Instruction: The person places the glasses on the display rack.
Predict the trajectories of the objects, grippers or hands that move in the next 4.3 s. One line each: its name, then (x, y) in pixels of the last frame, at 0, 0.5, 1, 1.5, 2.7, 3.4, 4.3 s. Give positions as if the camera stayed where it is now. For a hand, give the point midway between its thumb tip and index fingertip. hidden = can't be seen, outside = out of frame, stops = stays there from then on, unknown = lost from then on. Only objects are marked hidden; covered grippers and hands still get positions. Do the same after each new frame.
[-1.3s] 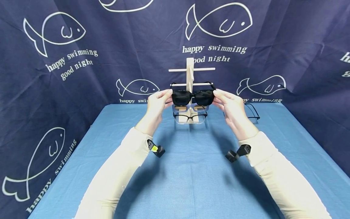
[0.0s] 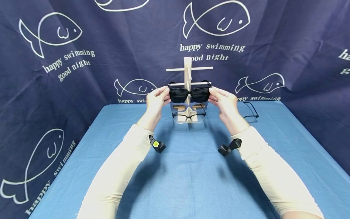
left hand: (172, 87) (171, 86) (171, 88) (169, 89) (172, 94) (177, 95) (187, 95)
right hand: (213, 88) (213, 87) (213, 87) (214, 87) (220, 93) (222, 94) (225, 95)

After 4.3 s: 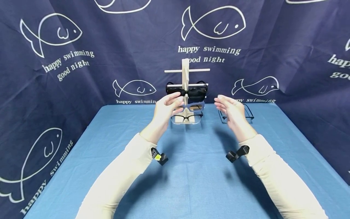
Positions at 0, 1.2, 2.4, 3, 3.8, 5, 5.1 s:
left hand: (184, 96) (201, 101) (215, 104) (221, 107) (225, 110) (222, 110) (221, 110)
right hand: (221, 96) (233, 99) (243, 99) (250, 103) (257, 106) (258, 113) (258, 114)

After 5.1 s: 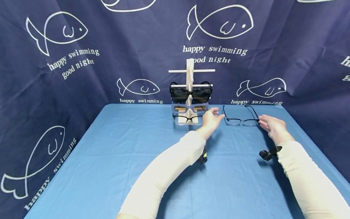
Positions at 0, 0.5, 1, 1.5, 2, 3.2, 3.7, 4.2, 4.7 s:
left hand: (226, 112) (226, 113) (227, 115) (228, 118) (228, 119) (233, 120) stops

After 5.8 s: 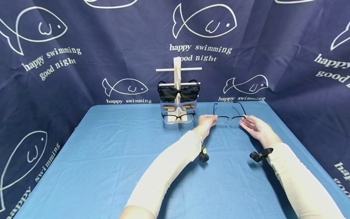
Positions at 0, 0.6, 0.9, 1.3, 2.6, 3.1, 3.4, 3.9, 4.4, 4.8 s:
thin black half-rim eyeglasses: (230, 117) (231, 116) (232, 115) (233, 115) (232, 113) (233, 112) (235, 112) (238, 110) (242, 105) (242, 101)
left hand: (221, 117) (221, 115) (222, 114) (222, 112) (221, 110) (221, 109) (223, 109) (225, 108) (227, 102) (227, 98)
right hand: (249, 116) (251, 116) (253, 115) (253, 114) (254, 113) (255, 112) (257, 112) (261, 109) (267, 104) (269, 102)

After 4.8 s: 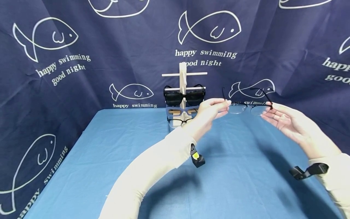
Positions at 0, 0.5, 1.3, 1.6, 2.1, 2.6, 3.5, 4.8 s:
thin black half-rim eyeglasses: (248, 105) (247, 100) (241, 91) (240, 89) (238, 87) (229, 82) (209, 78) (192, 75)
left hand: (233, 102) (230, 96) (224, 87) (223, 85) (220, 82) (211, 77) (192, 73) (175, 71)
right hand: (276, 106) (276, 101) (271, 90) (270, 88) (267, 86) (257, 80) (235, 76) (215, 72)

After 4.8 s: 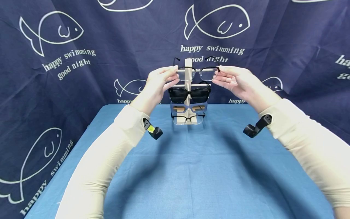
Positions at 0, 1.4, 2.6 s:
thin black half-rim eyeglasses: (197, 72) (190, 78) (190, 79)
left hand: (181, 67) (175, 75) unknown
right hand: (222, 68) (213, 74) unknown

